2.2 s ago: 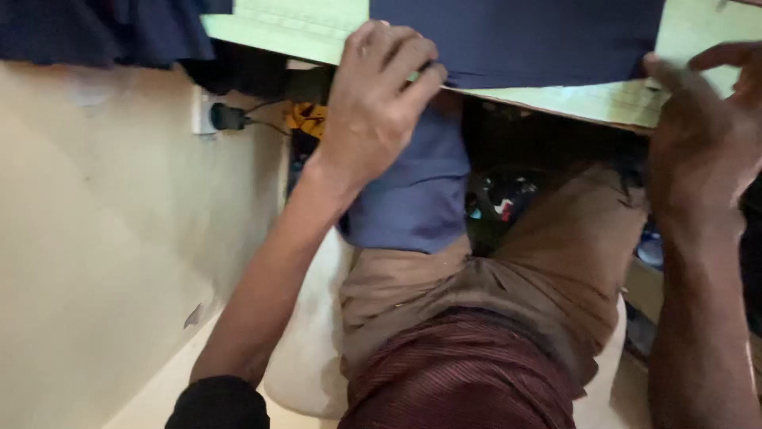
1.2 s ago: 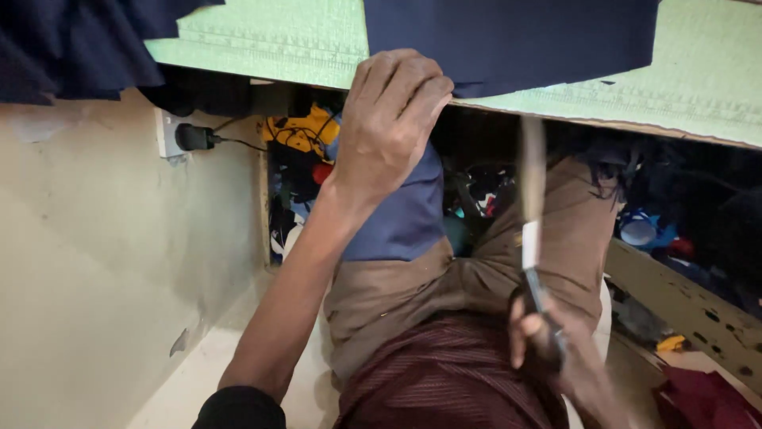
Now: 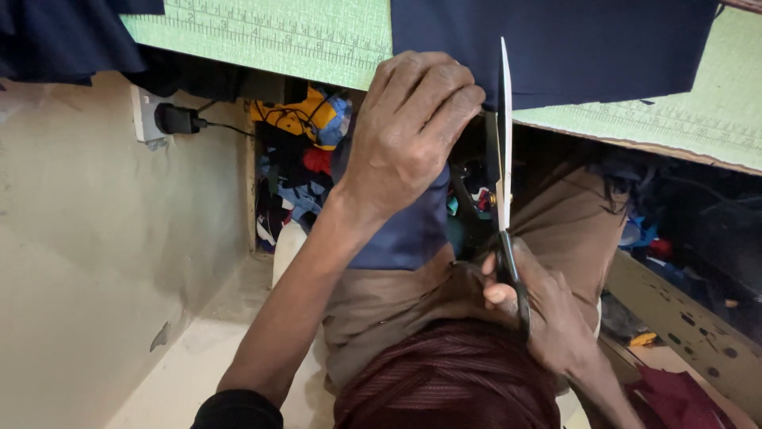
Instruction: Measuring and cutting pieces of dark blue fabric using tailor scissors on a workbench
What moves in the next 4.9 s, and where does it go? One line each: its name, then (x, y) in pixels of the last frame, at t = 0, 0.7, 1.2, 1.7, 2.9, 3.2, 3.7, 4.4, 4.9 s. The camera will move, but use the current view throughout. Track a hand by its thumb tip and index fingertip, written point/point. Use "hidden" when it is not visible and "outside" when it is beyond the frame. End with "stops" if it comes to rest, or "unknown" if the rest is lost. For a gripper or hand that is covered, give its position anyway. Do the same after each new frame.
black-handled tailor scissors: (504, 214) (502, 165) (501, 139) (569, 234) (504, 199) (504, 202) (507, 192) (505, 192) (512, 214)
dark blue fabric piece: (548, 50) (553, 23) (549, 28) (626, 38) outside (432, 0) (415, 6) stops
left hand: (481, 86)/(477, 92) (477, 85)/(475, 91) (471, 93)/(470, 102) (577, 57)/outside (488, 31)/outside (473, 29)/outside outside outside outside
right hand: (487, 285)/(484, 277) (481, 235)/(486, 250) (478, 202)/(488, 239) (553, 308)/(535, 324) (472, 281)/(525, 263) (470, 289)/(526, 269) (471, 269)/(531, 261) (474, 274)/(525, 253) (497, 304)/(540, 314)

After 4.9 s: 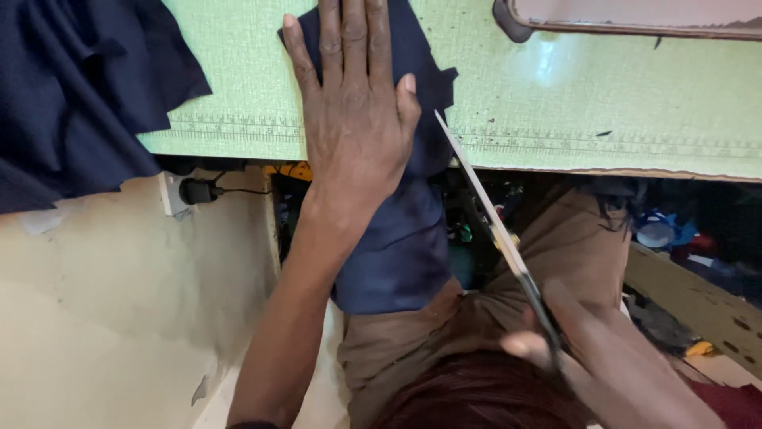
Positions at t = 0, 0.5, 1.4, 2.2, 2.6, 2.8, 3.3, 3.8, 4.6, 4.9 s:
black-handled tailor scissors: (506, 244) (476, 208) (469, 203) (515, 197) (531, 223) (536, 163) (556, 178) outside stops
dark blue fabric piece: (375, 83) (369, 82) (380, 100) (386, 99) (401, 104) (421, 109) (412, 110) (390, 38) outside outside
left hand: (412, 65)/outside (404, 68)/outside (408, 101)/(386, 23) (402, 69)/(390, 30) (401, 31)/(398, 20) (433, 43)/(422, 20) (429, 35)/outside outside outside outside
right hand: (502, 336)/(548, 343) (453, 293)/(513, 273) (452, 292)/(503, 277) (495, 260)/(501, 289) (525, 309)/(549, 288) (528, 262)/(593, 227) (551, 249)/(585, 247) (761, 135)/outside outside outside

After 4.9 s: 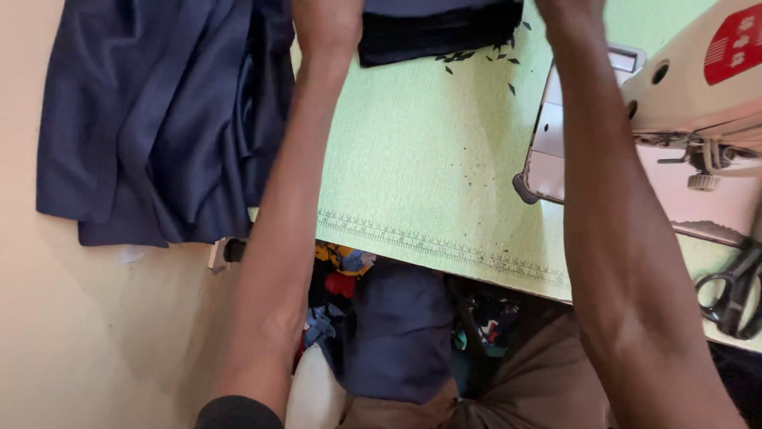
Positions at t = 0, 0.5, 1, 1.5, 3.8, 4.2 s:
dark blue fabric piece: (399, 334) (399, 334) (399, 334) (397, 319) (463, 308) (467, 340)
left hand: (361, 40)/(357, 23) (314, 204)/(317, 186) unknown
right hand: (518, 21)/(540, 29) (507, 264)/(511, 267) (508, 284)/(509, 291) (453, 318)/(456, 312) (497, 426)/(511, 385) outside/(537, 407)

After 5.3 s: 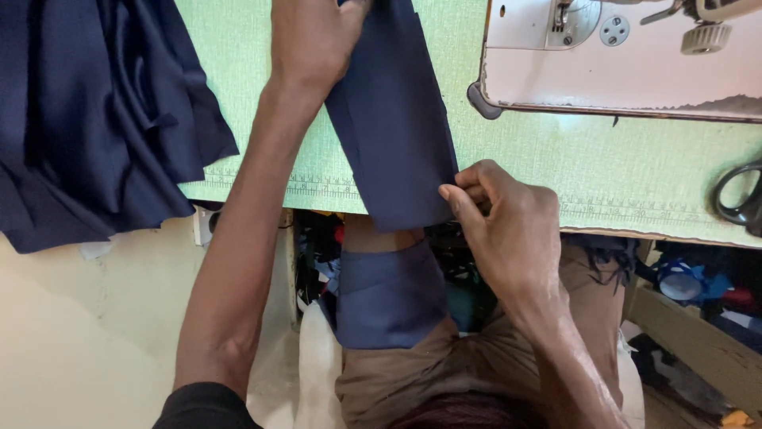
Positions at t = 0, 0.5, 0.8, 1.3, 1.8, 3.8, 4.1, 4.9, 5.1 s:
black-handled tailor scissors: (743, 194) (743, 194) (743, 194) (743, 194) (743, 194) (737, 186) (709, 237) (462, 303) (464, 299)
dark blue fabric piece: (393, 113) (395, 114) (396, 114) (408, 127) (396, 131) (460, 181) (458, 175) (455, 165) (456, 164)
right hand: (443, 191)/(457, 188) (444, 192)/(465, 184) (442, 189)/(466, 180) (440, 257)/(458, 202) (529, 196)/(493, 176) (719, 188)/(721, 221) (682, 273)/(674, 277) (446, 375)/(451, 371) (447, 370)/(454, 364)

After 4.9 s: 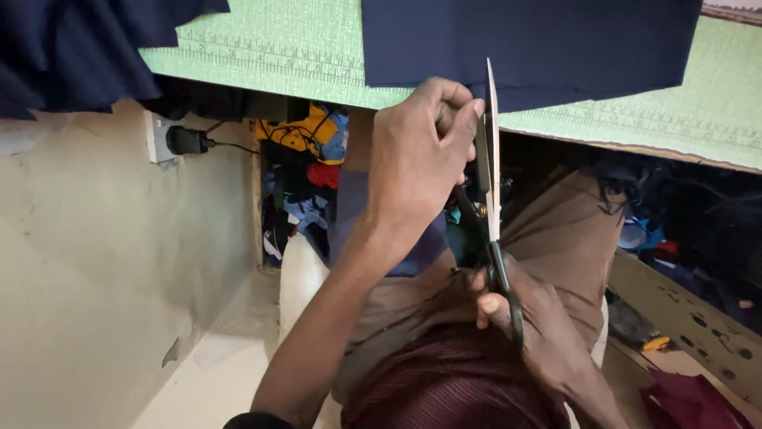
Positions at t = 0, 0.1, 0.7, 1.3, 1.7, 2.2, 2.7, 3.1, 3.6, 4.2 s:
black-handled tailor scissors: (493, 224) (493, 221) (499, 216) (502, 179) (504, 143) (574, 196) (547, 235) (506, 214) (506, 210) (502, 161)
dark blue fabric piece: (530, 48) (529, 47) (531, 44) (528, 29) (532, 28) (585, 44) (441, 19) (441, 19) (438, 28) (435, 11)
left hand: (478, 108)/(475, 114) (474, 106)/(476, 116) (472, 103)/(475, 117) (470, 106)/(467, 116) (472, 108)/(466, 115) (587, 8)/outside (447, 6)/outside (485, 45)/outside (477, 50)/outside outside
right hand: (481, 295)/(473, 295) (478, 292)/(476, 288) (483, 279)/(494, 296) (483, 241)/(495, 287) (483, 209)/(500, 253) (560, 278)/(537, 287) (548, 297)/(540, 334) (486, 284)/(511, 280) (479, 281)/(523, 281) (473, 238)/(524, 229)

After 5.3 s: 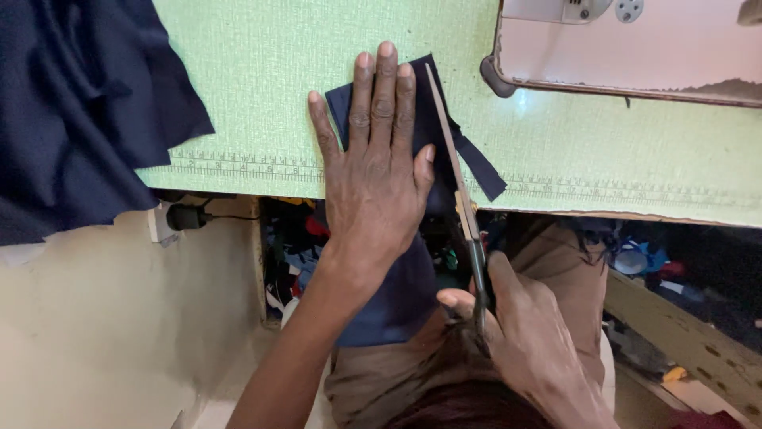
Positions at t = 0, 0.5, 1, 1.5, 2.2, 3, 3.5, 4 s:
black-handled tailor scissors: (468, 218) (466, 199) (558, 267) (553, 196) outside outside outside hidden
dark blue fabric piece: (399, 149) (399, 149) (408, 143) (443, 160) (443, 114) (443, 54) outside hidden
left hand: (432, 138)/(407, 67) (436, 144)/(412, 72) (412, 63)/(412, 59) (455, 106)/(436, 56) unknown
right hand: (444, 297)/(484, 294) (442, 273)/(481, 281) (518, 317)/(509, 327) (527, 284)/(585, 253) (710, 183)/(742, 175) outside outside (462, 306)/(461, 304)

